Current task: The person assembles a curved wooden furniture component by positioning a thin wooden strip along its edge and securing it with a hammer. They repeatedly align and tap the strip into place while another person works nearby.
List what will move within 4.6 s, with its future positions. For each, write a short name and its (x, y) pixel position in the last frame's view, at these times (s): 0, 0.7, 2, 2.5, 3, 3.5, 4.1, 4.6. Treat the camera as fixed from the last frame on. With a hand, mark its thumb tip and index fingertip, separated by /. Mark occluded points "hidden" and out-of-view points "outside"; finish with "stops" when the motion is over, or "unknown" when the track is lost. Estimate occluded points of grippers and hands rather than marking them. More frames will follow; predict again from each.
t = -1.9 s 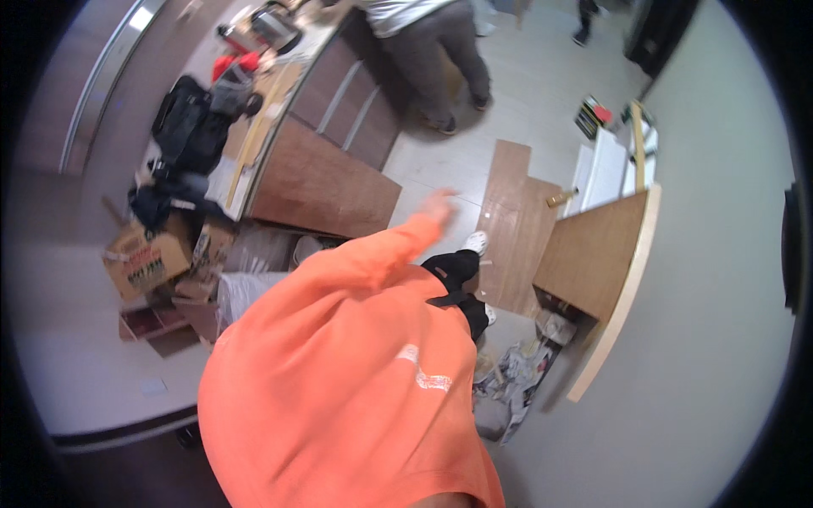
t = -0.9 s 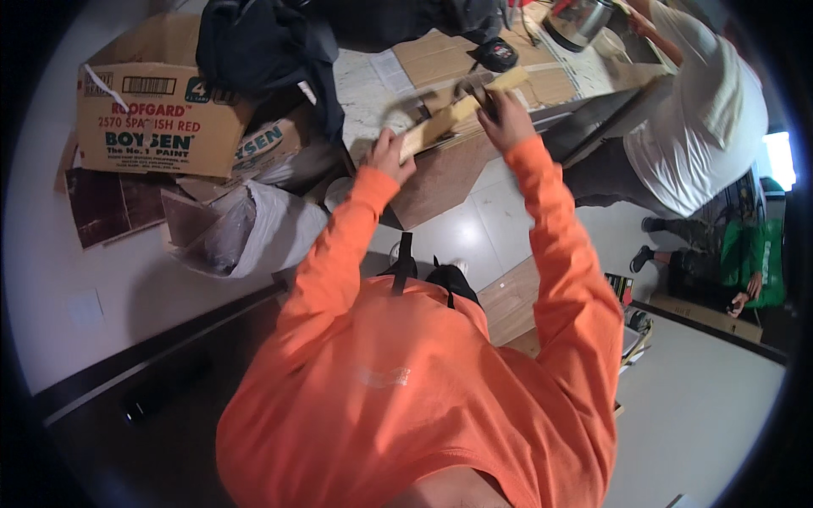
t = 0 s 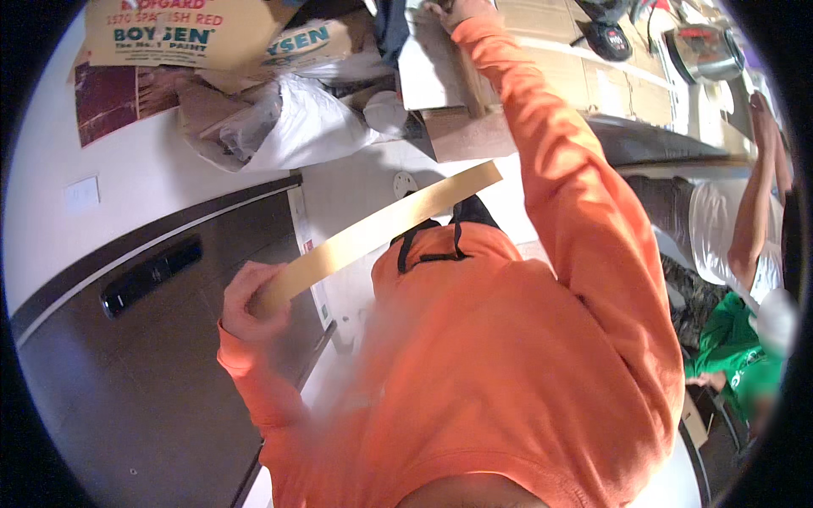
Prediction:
light wood veneer edge strip: (376, 232) (548, 232) (538, 250) (550, 211) (541, 216) stops
brown plywood panel: (465, 137) (465, 137) (518, 162) (507, 166) (499, 177) (499, 181) stops
wooden-handled hammer: (464, 66) (495, 104) stops
left hand: (286, 307)/(282, 269) (441, 217)/(461, 199) (468, 183)/(464, 167) (452, 190)/(436, 172) (434, 198)/(430, 182) (454, 216)/(431, 190) (446, 215)/(428, 187) (443, 216)/(428, 194)
right hand: (448, 1)/outside (564, 233)/(569, 203) (559, 276)/(569, 252) (560, 226)/(565, 201) (551, 231)/(550, 204) (554, 231)/(550, 202) (576, 228)/(569, 198) (576, 230)/(574, 203)

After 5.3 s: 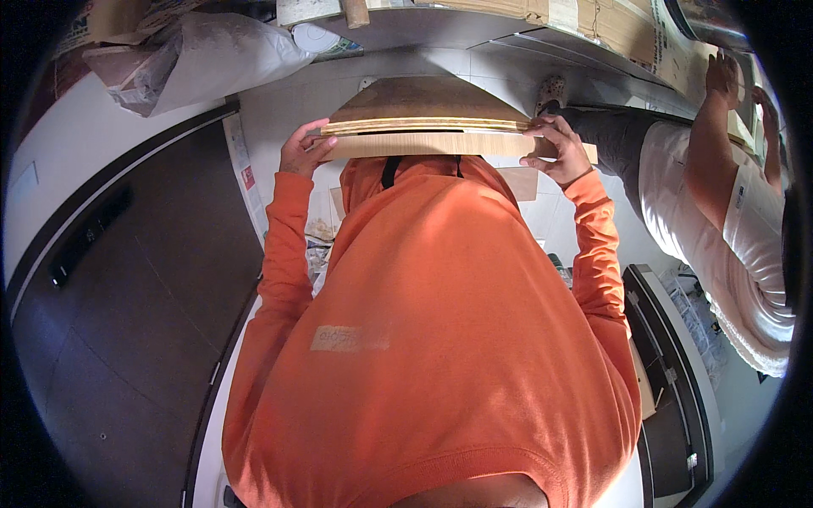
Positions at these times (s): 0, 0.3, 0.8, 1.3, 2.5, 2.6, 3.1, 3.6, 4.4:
light wood veneer edge strip: (457, 144) (457, 143) (452, 139) (446, 137) (444, 132) (440, 132) stops
left hand: (333, 140)/(326, 121) (333, 142)/(324, 123) (320, 138)/(314, 133) (318, 138)/(318, 134) (307, 132)/(308, 129) (307, 132)/(308, 129) (297, 133)/(296, 130) (288, 132)/(290, 129) (305, 143)/(295, 132)

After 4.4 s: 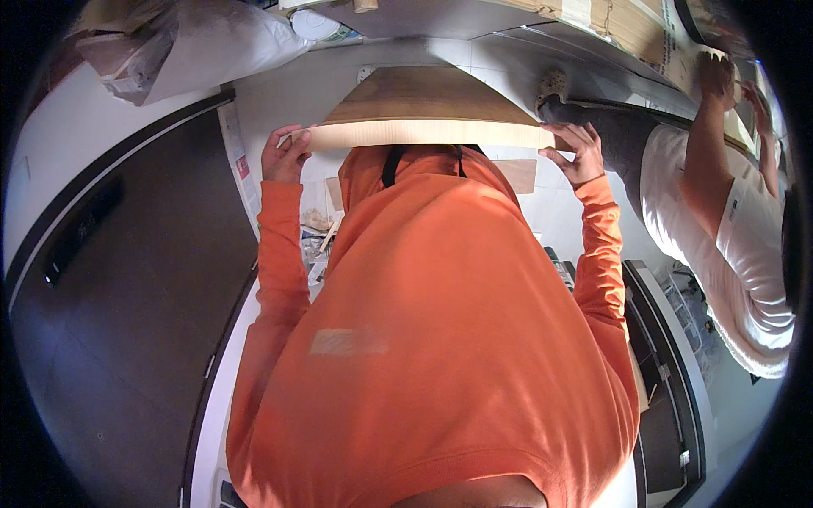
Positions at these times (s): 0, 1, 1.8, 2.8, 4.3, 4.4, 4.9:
brown plywood panel: (424, 97) (417, 96) (408, 109) (421, 105) (414, 91) stops
left hand: (307, 136)/(296, 125) (325, 125)/(321, 119) (324, 141)/(319, 135) (320, 144)/(316, 140) (321, 133)/(320, 130) stops
right hand: (542, 153)/(546, 125) (542, 151)/(546, 124) (535, 164)/(538, 137) (533, 164)/(536, 141) (546, 149)/(549, 123) (546, 150)/(548, 126) (542, 153)/(544, 131)

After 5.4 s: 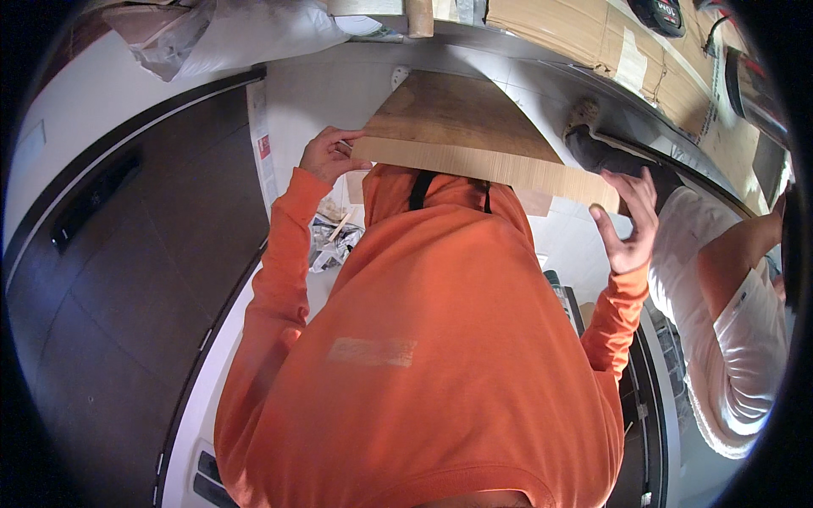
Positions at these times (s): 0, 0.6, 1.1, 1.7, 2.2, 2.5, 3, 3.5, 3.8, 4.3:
light wood veneer edge strip: (493, 166) (491, 185) (479, 175) (474, 172) (474, 171) (473, 172) (470, 173) (467, 176) stops
brown plywood panel: (460, 117) (458, 122) (452, 122) (455, 118) (461, 119) (460, 118) (457, 121) (452, 124) stops
right hand: (591, 210)/(605, 176) (593, 242)/(611, 200) (586, 224)/(595, 193) (568, 210)/(576, 185) (562, 205)/(572, 182) (559, 206)/(569, 182) stops

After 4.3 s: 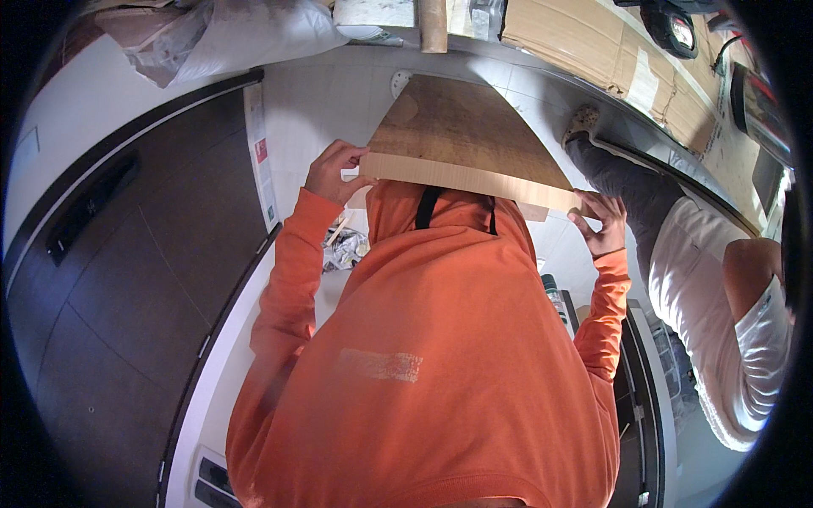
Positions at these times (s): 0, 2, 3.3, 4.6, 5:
light wood veneer edge strip: (478, 182) (492, 188) (489, 172) (511, 166) (500, 139)
brown plywood panel: (461, 130) (467, 133) (455, 129) (467, 154) (450, 140)
left hand: (374, 182)/(368, 149) (441, 189)/(456, 164) (399, 161)/(415, 137) (449, 156)/(454, 117) (479, 138)/(508, 127)
right hand: (570, 216)/(578, 192) (514, 202)/(514, 181) (484, 181)/(483, 166) (489, 163)/(484, 142) (563, 182)/(570, 175)

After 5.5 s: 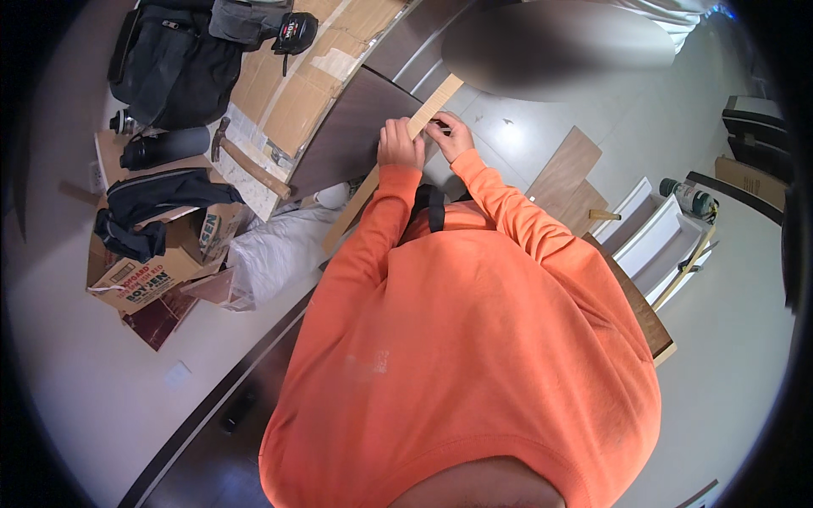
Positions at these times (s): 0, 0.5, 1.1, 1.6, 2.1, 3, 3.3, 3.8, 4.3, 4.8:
light wood veneer edge strip: (393, 150) (391, 136) (382, 129) (382, 134) (387, 153) (391, 165) (391, 171) stops
brown plywood panel: (429, 163) (425, 162) (422, 155) (422, 155) (368, 194) (366, 166) stops
left hand: (416, 134)/(408, 119) (411, 120)/(402, 114) (399, 118)/(391, 110) (400, 122)/(393, 111) (400, 143)/(394, 127) (410, 145)/(401, 132) (407, 152)/(400, 139) (413, 161)/(404, 145) (412, 150)/(406, 136) (404, 158)/(399, 142)
right hand: (426, 126)/(427, 120) (412, 121)/(409, 106) (400, 116)/(392, 104) (403, 115)/(397, 102) (422, 127)/(405, 115) (421, 123)/(413, 120) (425, 137)/(413, 123) (438, 138)/(423, 120) (438, 128)/(417, 120) (433, 128)/(415, 123)

